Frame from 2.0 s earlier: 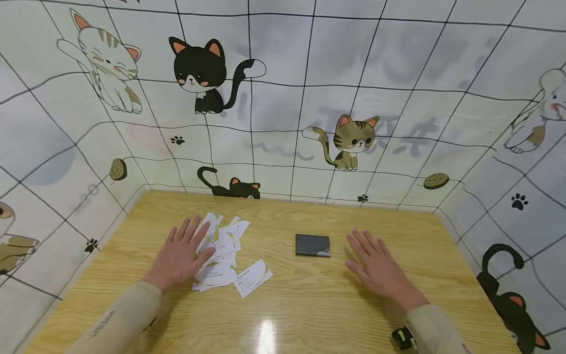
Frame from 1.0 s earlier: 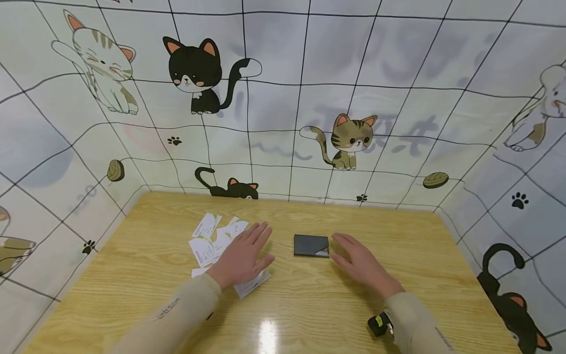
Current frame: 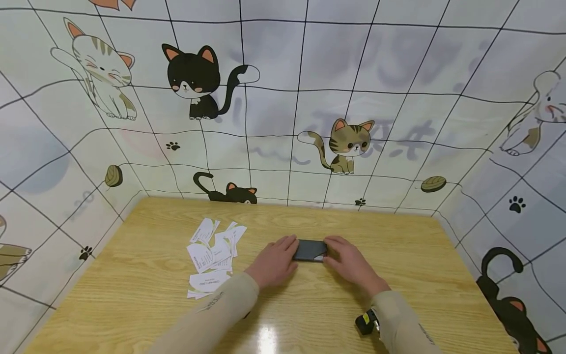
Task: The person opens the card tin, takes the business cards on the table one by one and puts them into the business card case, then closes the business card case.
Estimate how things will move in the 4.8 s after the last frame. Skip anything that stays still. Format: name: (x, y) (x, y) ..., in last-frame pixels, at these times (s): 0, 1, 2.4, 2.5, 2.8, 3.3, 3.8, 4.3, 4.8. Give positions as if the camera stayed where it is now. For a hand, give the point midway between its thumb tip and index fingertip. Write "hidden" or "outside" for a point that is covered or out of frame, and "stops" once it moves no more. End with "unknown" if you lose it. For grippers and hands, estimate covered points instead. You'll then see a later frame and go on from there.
left hand: (301, 252) (300, 252) (301, 236) (301, 234) (300, 232) (296, 229) (295, 230) (275, 229) (245, 243)
right hand: (328, 249) (327, 251) (329, 236) stops

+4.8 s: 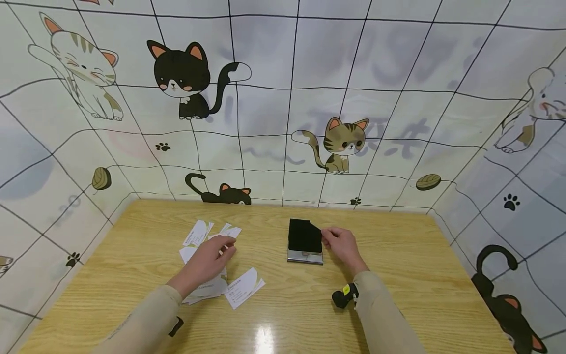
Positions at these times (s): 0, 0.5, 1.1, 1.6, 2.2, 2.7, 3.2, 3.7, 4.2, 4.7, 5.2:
white business card: (207, 288) (207, 288) (207, 288) (205, 285) (202, 285) (214, 282) (233, 276) (261, 258) (280, 245) (289, 238) (297, 239)
left hand: (240, 245) (224, 269) (198, 287) (191, 293) (189, 284) (202, 275) (221, 266) (250, 251) (270, 239) (281, 232) (288, 232)

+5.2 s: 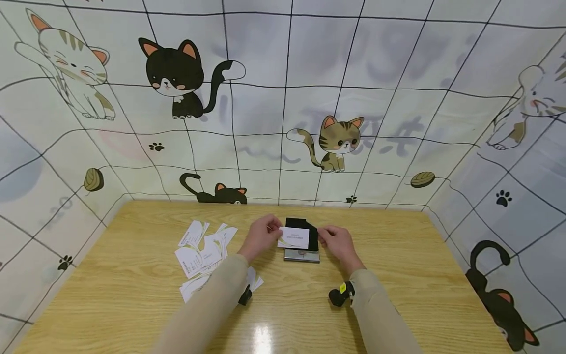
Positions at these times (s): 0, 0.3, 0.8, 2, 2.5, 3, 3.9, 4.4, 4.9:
white business card: (294, 238) (298, 239) (302, 239) (303, 243) stops
left hand: (285, 231) (289, 231) (293, 232) (292, 239) (292, 242) (292, 243) (283, 244) (266, 254) (247, 272)

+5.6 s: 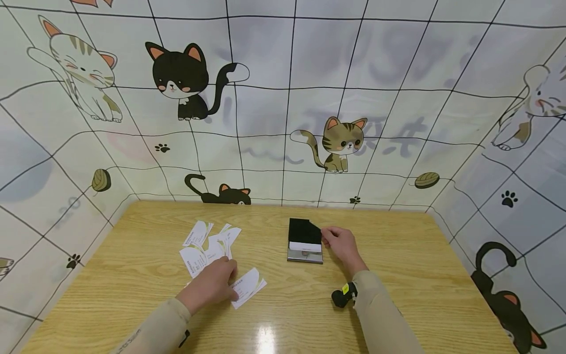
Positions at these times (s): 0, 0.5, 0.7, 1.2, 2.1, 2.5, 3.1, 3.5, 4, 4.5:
small bunch of white business cards: (248, 287) (248, 287) (250, 287) (252, 285) (257, 272) (268, 258) (285, 243) (289, 239) (295, 239) (299, 240)
left hand: (237, 291) (238, 289) (240, 286) (243, 291) (247, 266) (259, 253) (277, 236) (283, 231) (289, 231) (292, 231)

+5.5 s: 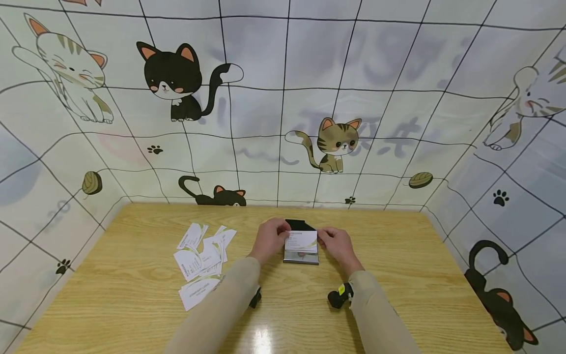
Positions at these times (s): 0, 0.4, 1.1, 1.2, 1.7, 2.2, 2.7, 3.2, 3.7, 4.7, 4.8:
left hand: (292, 233) (292, 237) (294, 243) (294, 243) (292, 244) (273, 243) (250, 242) (219, 243) (202, 251) stops

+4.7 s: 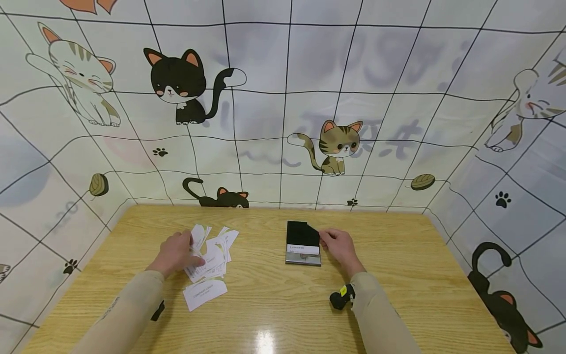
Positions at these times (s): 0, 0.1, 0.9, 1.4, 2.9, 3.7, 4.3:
white business card: (194, 265) (195, 264) (219, 258) (244, 252) (293, 242) (301, 243) (304, 243)
left hand: (201, 255) (202, 252) (217, 238) (237, 236) (284, 234) (291, 235) (294, 234)

